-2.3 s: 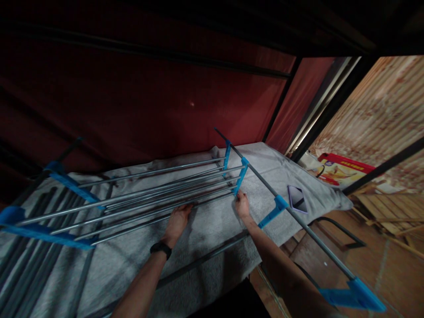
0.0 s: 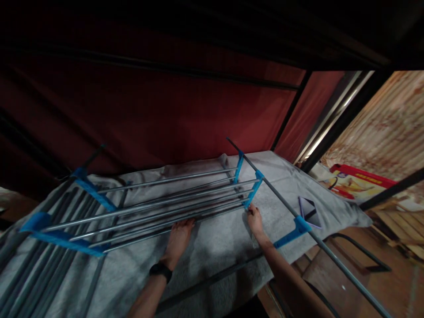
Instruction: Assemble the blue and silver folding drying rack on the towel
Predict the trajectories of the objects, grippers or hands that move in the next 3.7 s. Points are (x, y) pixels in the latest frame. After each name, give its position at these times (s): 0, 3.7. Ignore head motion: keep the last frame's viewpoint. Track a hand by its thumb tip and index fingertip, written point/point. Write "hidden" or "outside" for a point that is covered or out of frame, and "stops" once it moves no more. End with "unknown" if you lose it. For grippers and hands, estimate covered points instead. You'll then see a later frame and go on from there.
left hand: (191, 226)/(195, 221) (188, 254)/(189, 245)

